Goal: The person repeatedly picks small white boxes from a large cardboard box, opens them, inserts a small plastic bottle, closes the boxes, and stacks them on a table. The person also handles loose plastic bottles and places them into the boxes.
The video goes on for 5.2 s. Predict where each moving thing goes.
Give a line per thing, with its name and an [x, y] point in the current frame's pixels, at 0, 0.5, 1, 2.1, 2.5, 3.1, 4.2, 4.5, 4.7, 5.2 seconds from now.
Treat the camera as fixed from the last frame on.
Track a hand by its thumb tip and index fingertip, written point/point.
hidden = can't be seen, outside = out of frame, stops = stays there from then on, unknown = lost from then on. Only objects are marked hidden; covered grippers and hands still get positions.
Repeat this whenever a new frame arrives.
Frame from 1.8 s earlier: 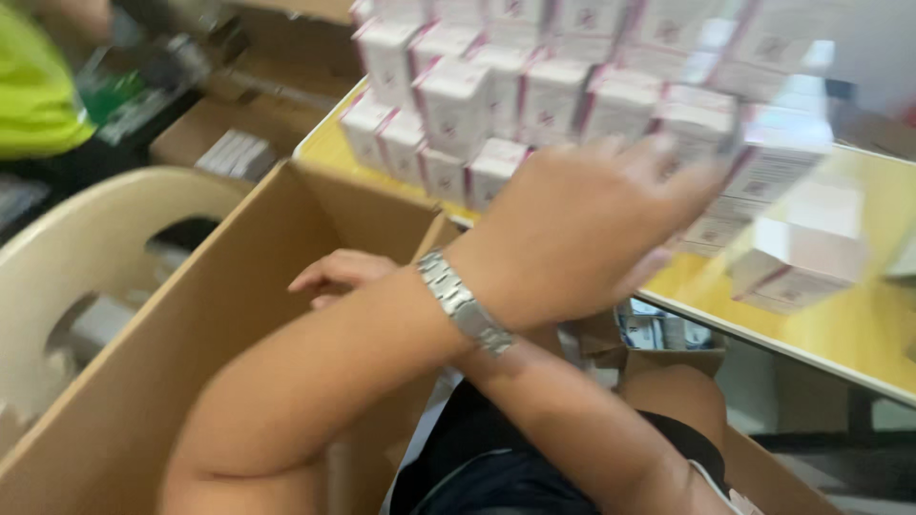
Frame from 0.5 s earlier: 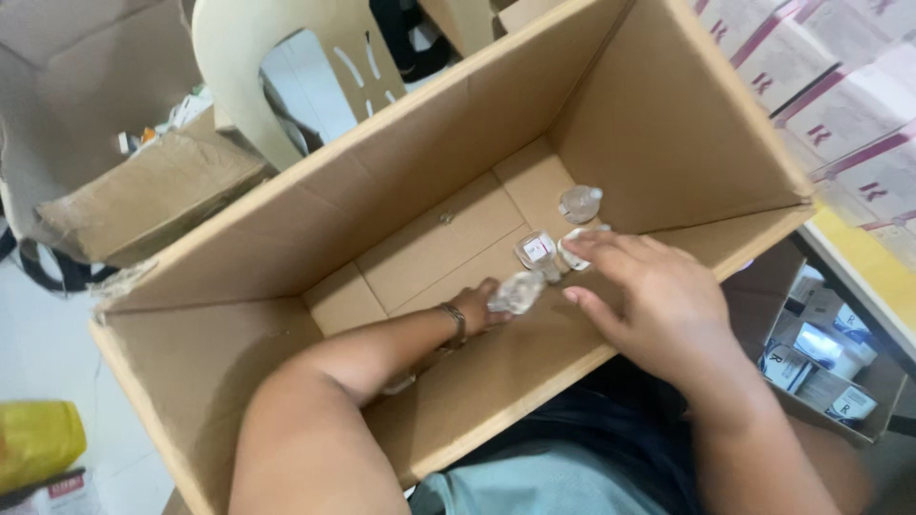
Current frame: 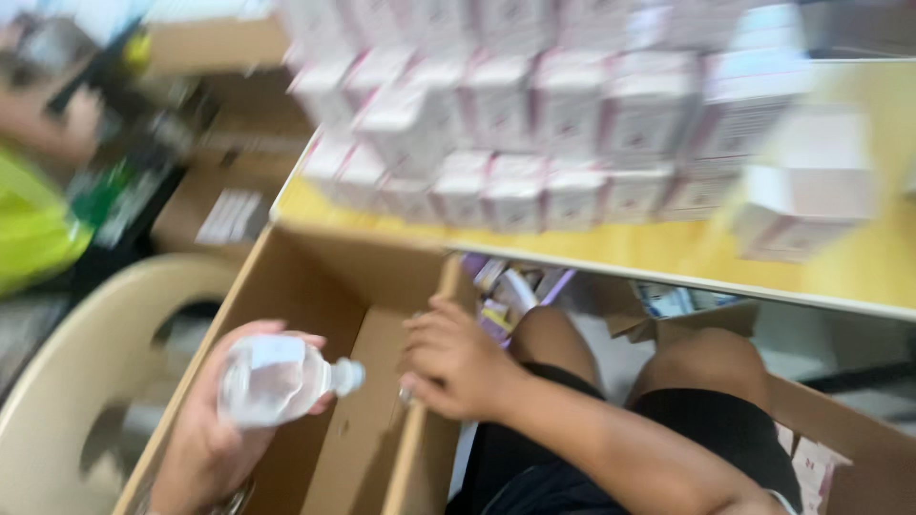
clear plastic bottle: [279, 379] [693, 310] [868, 307] [770, 329] [740, 292] [773, 301] [798, 262] [800, 256] [796, 237] [775, 250]
folded paper leaflet: hidden hidden hidden hidden outside [774, 221] [741, 259] [751, 255] [753, 250] [744, 258]
left hand: [238, 420]/[273, 333] [654, 345]/[716, 303] [880, 350]/[882, 258] [794, 376]/[757, 296] [765, 339]/[731, 261] [780, 346]/[702, 217] [727, 288]/[716, 238] [735, 282]/[733, 270] [771, 287]/[756, 263] [746, 324]/[740, 273]
right hand: [413, 382]/[407, 366] [715, 317]/[677, 252] outside outside outside [827, 298]/[841, 259] [790, 295]/[834, 249] [794, 288]/[841, 244] [784, 278]/[828, 245] [769, 279]/[801, 247]

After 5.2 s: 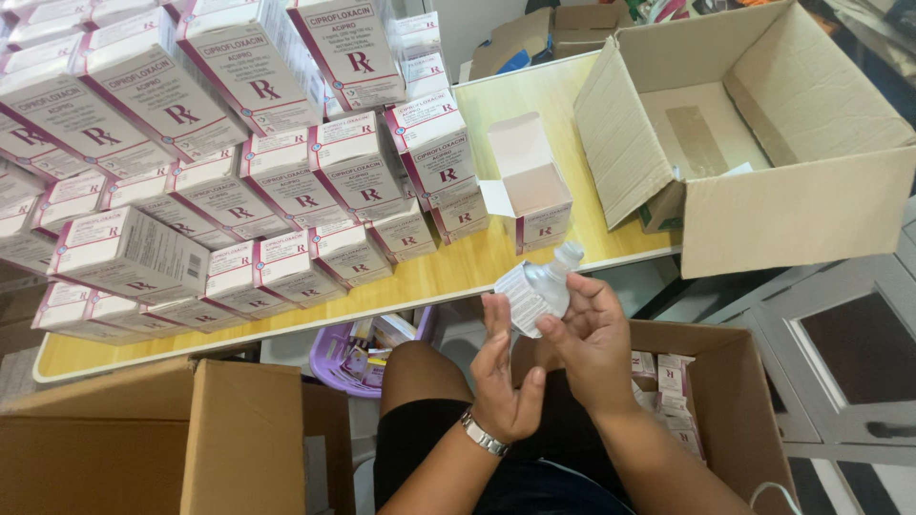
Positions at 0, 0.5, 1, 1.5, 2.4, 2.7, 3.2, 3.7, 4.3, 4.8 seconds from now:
clear plastic bottle: [544, 286] [550, 164] [544, 176] [552, 169] [565, 189] [561, 187] [560, 191] [555, 193] [559, 201] [549, 194]
white and pink medicine box: [537, 209] [537, 209] [538, 217] [542, 216] [544, 227] [548, 226] [546, 227] [550, 228] [557, 221] [551, 216]
folded paper leaflet: [522, 300] [529, 174] [540, 189] [534, 186] [537, 190] [536, 192] [539, 192] [538, 195] [540, 204] [528, 184]
left hand: [540, 364]/[520, 320] [552, 273]/[491, 222] [554, 239]/[522, 203] [559, 242]/[525, 202] [561, 248]/[520, 197] [558, 251]/[516, 194] [558, 250]/[515, 194] [559, 253]/[515, 195] [560, 252]/[516, 196] [559, 251]/[510, 191]
right hand: [544, 319]/[565, 276] [559, 188]/[581, 143] [535, 195]/[549, 155] [547, 207]/[570, 135] [544, 216]/[569, 157] [545, 225]/[574, 169] [550, 228]/[580, 160] [552, 228]/[554, 160] [585, 185]/[578, 171] [579, 176]/[566, 172]

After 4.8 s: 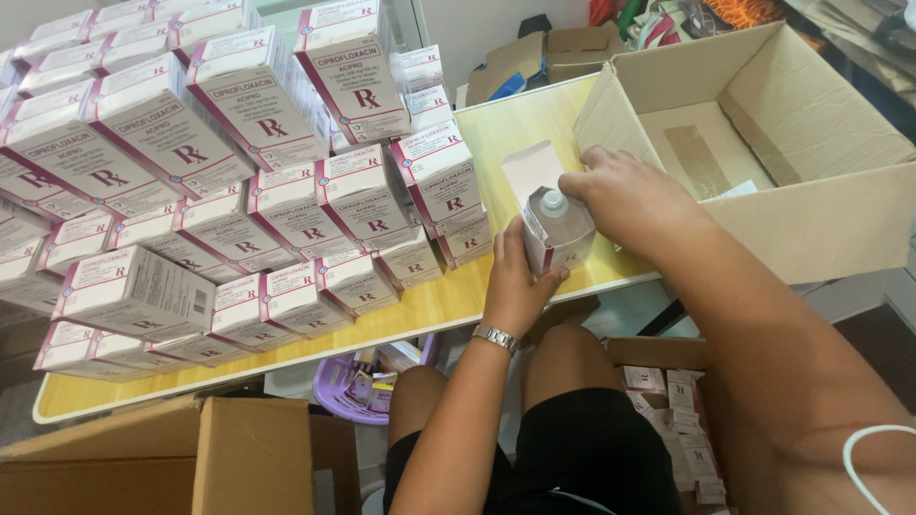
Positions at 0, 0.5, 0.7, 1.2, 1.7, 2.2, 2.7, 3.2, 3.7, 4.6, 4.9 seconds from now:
clear plastic bottle: [555, 217] [558, 212] [561, 217] [570, 220] [565, 218] [565, 218] [565, 218] [575, 211] [569, 206] [588, 206] hidden
white and pink medicine box: [558, 239] [557, 237] [563, 238] [568, 239] [565, 238] [559, 229] [563, 230] [569, 228] [567, 221] [577, 225] [567, 221]
folded paper leaflet: [535, 207] [543, 193] [555, 185] [559, 184] [561, 201] [542, 199] [564, 192] [564, 192] [564, 192] hidden hidden
left hand: [564, 272]/[518, 213] [580, 281]/[506, 207] [595, 278]/[543, 202] [571, 258]/[553, 201] [573, 262]/[545, 203] [565, 258]/[548, 210] [568, 261]/[541, 215] [565, 257]/[549, 216] [578, 269]/[551, 216] [586, 274]/[557, 199] [562, 246]/[549, 200]
right hand: [585, 201]/[573, 197] [567, 223]/[556, 193] [573, 229]/[559, 200] [574, 235]/[565, 202] [573, 200]/[570, 188] [548, 183]/[572, 177] [596, 219]/[589, 198] [587, 213]/[590, 200] [568, 247]/[576, 196] [665, 196]/[680, 168] [575, 192]/[628, 118]

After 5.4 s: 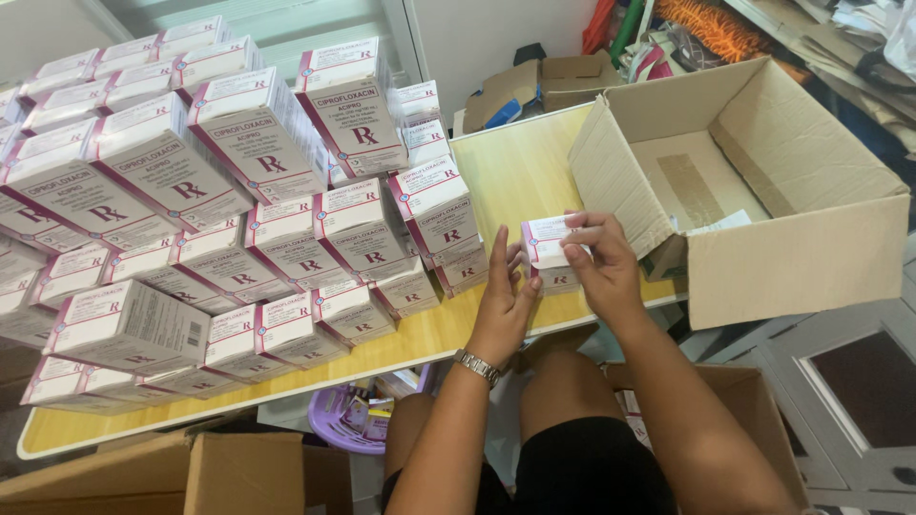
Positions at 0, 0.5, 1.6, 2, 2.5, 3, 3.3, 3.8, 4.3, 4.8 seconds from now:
white and pink medicine box: [554, 253] [550, 252] [211, 266] [218, 304] stops
white and pink medicine box: hidden hidden hidden hidden hidden [708, 490] [708, 490] [700, 472] [707, 479] [697, 463]
left hand: [538, 279]/[501, 229] [535, 279]/[520, 237] [245, 449]/[142, 510] [275, 436]/[198, 465] [558, 428]/[553, 398] [622, 390]/[626, 368] [666, 374]/[669, 357] [672, 364]/[666, 358] [671, 368]/[667, 362] [665, 362]/[660, 355]
right hand: [565, 248]/[563, 244] [557, 257]/[557, 248] [145, 355]/[118, 318] [215, 371]/[181, 318] [594, 359]/[581, 351] [678, 435]/[681, 431] [670, 478]/[682, 471] [697, 464]/[713, 454] [697, 468]/[704, 454] [694, 467]/[702, 452]

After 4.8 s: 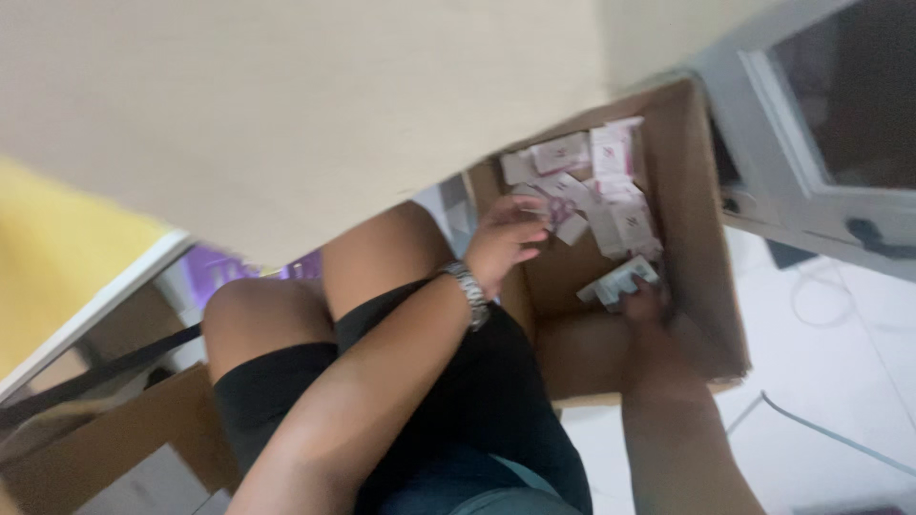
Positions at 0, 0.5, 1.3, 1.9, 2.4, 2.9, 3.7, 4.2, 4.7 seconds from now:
white and pink medicine box: [624, 283] [581, 301] [554, 311] [596, 223] [542, 271] [325, 396] [192, 434] [237, 368] [140, 440]
left hand: [542, 222]/[541, 204] [550, 223]/[547, 208] [541, 225]/[538, 209] [575, 271]/[550, 211] [515, 313]/[499, 247] [232, 491]/[341, 347] outside/[156, 401] [248, 416]/[71, 401] [203, 476]/outside
right hand: [618, 291]/[632, 270] [606, 308]/[624, 278] [579, 310]/[578, 303] [603, 276]/[603, 256] [522, 326]/[552, 242] outside/[371, 380] [275, 447]/[270, 419] outside outside

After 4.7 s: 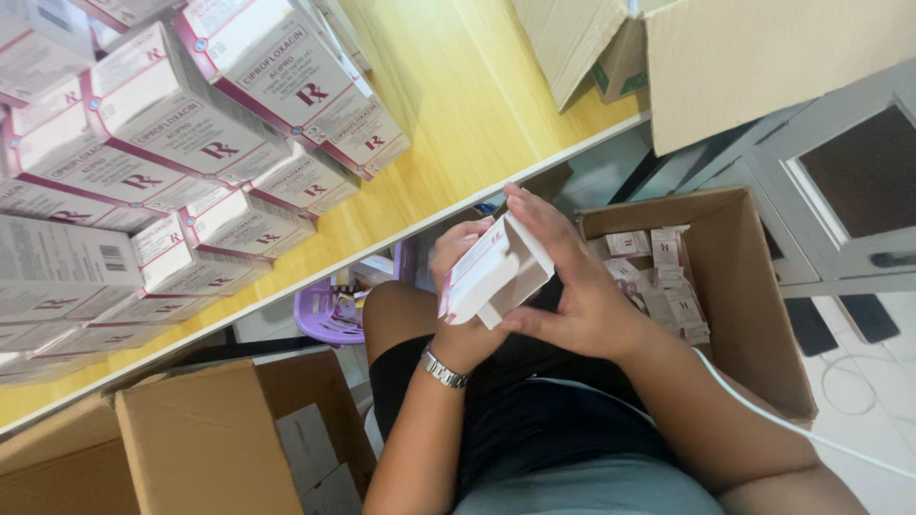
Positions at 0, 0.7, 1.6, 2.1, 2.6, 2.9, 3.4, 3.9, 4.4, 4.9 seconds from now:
white and pink medicine box: [495, 269] [490, 131] [475, 121] [496, 158] stops
left hand: [536, 294]/[468, 240] [476, 196]/[462, 141] [509, 156]/[406, 73] [271, 298]/[91, 225] outside outside outside/[231, 494] outside outside outside
right hand: [504, 324]/[516, 209] [483, 171]/[507, 78] [487, 167]/[499, 70] [498, 187]/[642, 118] outside outside outside outside unknown

